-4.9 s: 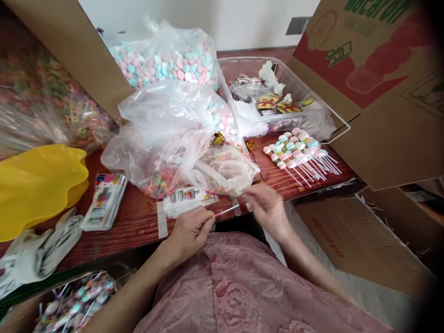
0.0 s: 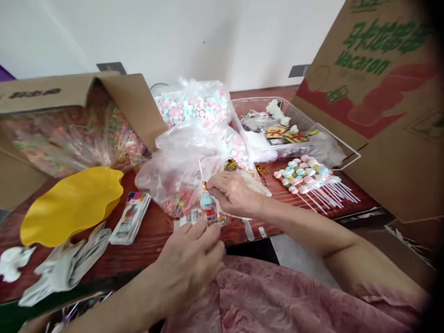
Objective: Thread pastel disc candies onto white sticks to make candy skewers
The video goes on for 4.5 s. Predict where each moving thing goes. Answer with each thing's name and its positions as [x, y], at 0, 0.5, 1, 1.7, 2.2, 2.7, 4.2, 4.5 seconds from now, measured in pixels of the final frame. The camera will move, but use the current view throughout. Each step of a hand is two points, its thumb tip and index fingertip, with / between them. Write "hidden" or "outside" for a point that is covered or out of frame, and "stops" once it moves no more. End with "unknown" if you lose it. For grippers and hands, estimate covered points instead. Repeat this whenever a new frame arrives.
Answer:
wrapped candy skewer: [207, 203] [162, 256] hidden hidden hidden hidden hidden hidden
candy skewer with blue, yellow and pink discs: hidden hidden hidden hidden [269, 199] [236, 217] [240, 227] [235, 218]
clear printed candy wrapper: [194, 217] [194, 217] [194, 217] [194, 217] [213, 220] stops
left hand: [208, 242]/[214, 235] [175, 253]/[177, 233] [172, 257]/[175, 249] [207, 224]/[212, 224] [208, 223]/[211, 228] [207, 222]/[208, 224] [211, 222]/[211, 224] [211, 224]/[211, 227]
right hand: [208, 201]/[209, 209] [170, 243]/[168, 241] [295, 198]/[292, 195] [307, 197]/[308, 199] [285, 217]/[280, 209] [260, 220]/[253, 219] [267, 232]/[259, 230] [263, 222]/[254, 221]

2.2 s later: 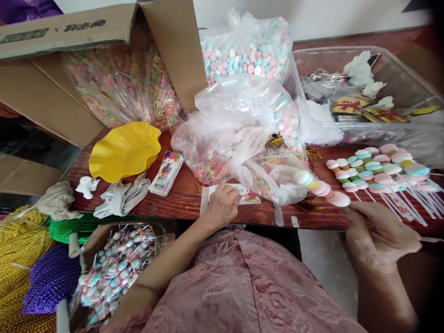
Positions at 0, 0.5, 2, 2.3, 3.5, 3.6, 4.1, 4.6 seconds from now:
candy skewer with blue, yellow and pink discs: [322, 189] [271, 198] [272, 209] [271, 199] [246, 200] stops
left hand: [236, 197]/[239, 201] [236, 195]/[236, 198] [239, 196]/[238, 198] [239, 198]/[238, 201] [256, 215]/[252, 199] [258, 215]/[253, 205] [247, 210]/[241, 204] [249, 215]/[243, 206]
right hand: [339, 214]/[337, 203] [301, 208]/[293, 205] [306, 223]/[298, 218] [307, 212]/[296, 208] [271, 202]/[261, 204] [264, 202]/[258, 205] [275, 197]/[265, 198] unknown

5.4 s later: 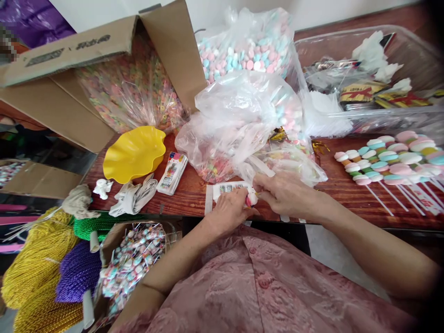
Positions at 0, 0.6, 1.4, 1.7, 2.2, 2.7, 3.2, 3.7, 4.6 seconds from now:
candy skewer with blue, yellow and pink discs: [248, 199] [242, 198] [245, 199] [245, 199] [245, 206] [245, 196] [247, 209] [242, 226] [257, 201]
clear printed candy wrapper: [246, 199] [242, 198] [245, 199] [245, 199] [245, 206] [245, 196] [247, 211] [241, 227] [257, 201]
left hand: [256, 210]/[248, 201] [256, 210]/[249, 191] [257, 213]/[253, 204] [252, 209]/[248, 199] [253, 196]/[252, 204] [248, 184]/[249, 186] [256, 193]/[250, 203] [265, 213]/[255, 223] [261, 205]/[263, 211]
right hand: [263, 191]/[258, 192] [255, 191]/[253, 193] [265, 186]/[261, 190] [264, 188]/[260, 188] [262, 184]/[259, 189] [255, 190]/[258, 186] [255, 188]/[251, 191] [266, 208]/[263, 208] [317, 180]/[307, 181]

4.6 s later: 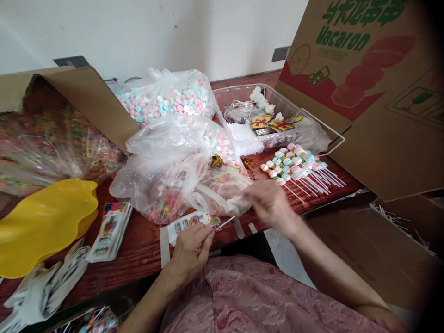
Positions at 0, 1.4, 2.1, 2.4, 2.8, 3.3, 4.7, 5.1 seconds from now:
candy skewer with blue, yellow and pink discs: [208, 231] [196, 232] [202, 231] [197, 228] [192, 235] [189, 246] [186, 278] [178, 268]
clear printed candy wrapper: [208, 231] [196, 232] [202, 231] [197, 228] [192, 235] [189, 246] [186, 278] [178, 268]
gold twist tie: hidden hidden [241, 184] [204, 232] [195, 229] [189, 231] [202, 272] [195, 272]
left hand: [211, 235]/[216, 240] [201, 231]/[202, 235] [209, 224]/[211, 229] [200, 226]/[207, 223] [198, 233]/[204, 225] [189, 227]/[194, 228] [204, 276]/[202, 272] [173, 278]/[177, 256]
right hand: [247, 196]/[243, 198] [253, 172]/[253, 172] [241, 187]/[235, 185] [205, 225]/[192, 224] [201, 226]/[191, 227] [199, 231]/[189, 232] [208, 263]/[205, 271] [200, 266]/[207, 271]

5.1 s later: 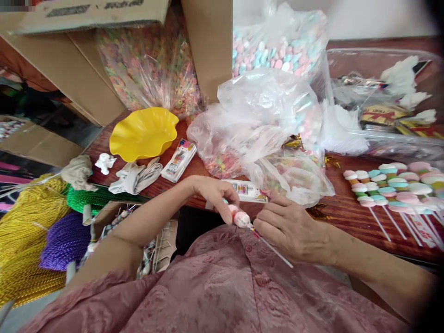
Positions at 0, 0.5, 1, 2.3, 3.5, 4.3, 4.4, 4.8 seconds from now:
candy skewer with blue, yellow and pink discs: [237, 216] [244, 166] [270, 216] hidden hidden hidden hidden hidden
candy skewer with orange, green and pink discs: [359, 189] [359, 189] [359, 189] [359, 189] [346, 190] [276, 200] [275, 200] [267, 200]
clear printed candy wrapper: [237, 216] [243, 162] [272, 219] hidden hidden hidden hidden hidden
gold twist tie: [251, 228] [251, 189] [256, 183] hidden hidden hidden hidden hidden
left hand: [234, 221]/[238, 206] [266, 187]/[271, 182] [257, 192]/[265, 188] [192, 212]/[194, 209] [242, 192]/[242, 193] [240, 190]/[236, 193] stops
right hand: [261, 226]/[261, 233] [261, 190]/[257, 197] [263, 191]/[256, 185] [281, 215]/[277, 218] [364, 220]/[362, 215] [315, 220]/[306, 215] [316, 221]/[305, 216] [310, 212]/[297, 210]

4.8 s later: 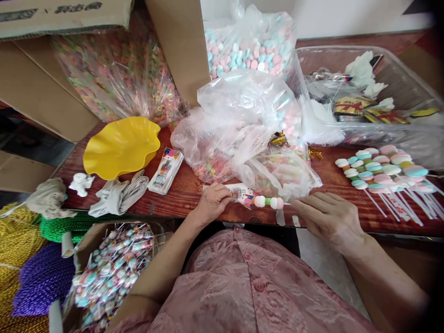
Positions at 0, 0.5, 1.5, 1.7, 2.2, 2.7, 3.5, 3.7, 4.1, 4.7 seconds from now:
candy skewer with orange, green and pink discs: [260, 201] [256, 198] [253, 198] [247, 197] [246, 198] [254, 203] [251, 208] [256, 201] [245, 194] [259, 216]
clear printed candy wrapper: [241, 194] [239, 194] [240, 195] [240, 195] [242, 197] [250, 202] [249, 207] [255, 200] [245, 193] [258, 217]
left hand: [233, 197]/[232, 201] [232, 198]/[232, 200] [232, 200]/[231, 204] [232, 201]/[230, 204] [243, 202]/[240, 196] [260, 215]/[245, 202] [260, 190]/[253, 193] [262, 184]/[253, 190] [251, 175]/[248, 179] [260, 193]/[262, 196]
right hand: [303, 208]/[290, 208] [295, 208]/[283, 204] [290, 199]/[279, 198] [287, 201]/[275, 201] [286, 202]/[273, 203] [280, 206]/[270, 211] [270, 190]/[262, 190] [266, 188]/[251, 185] [251, 191]/[252, 183] [256, 187]/[254, 187]

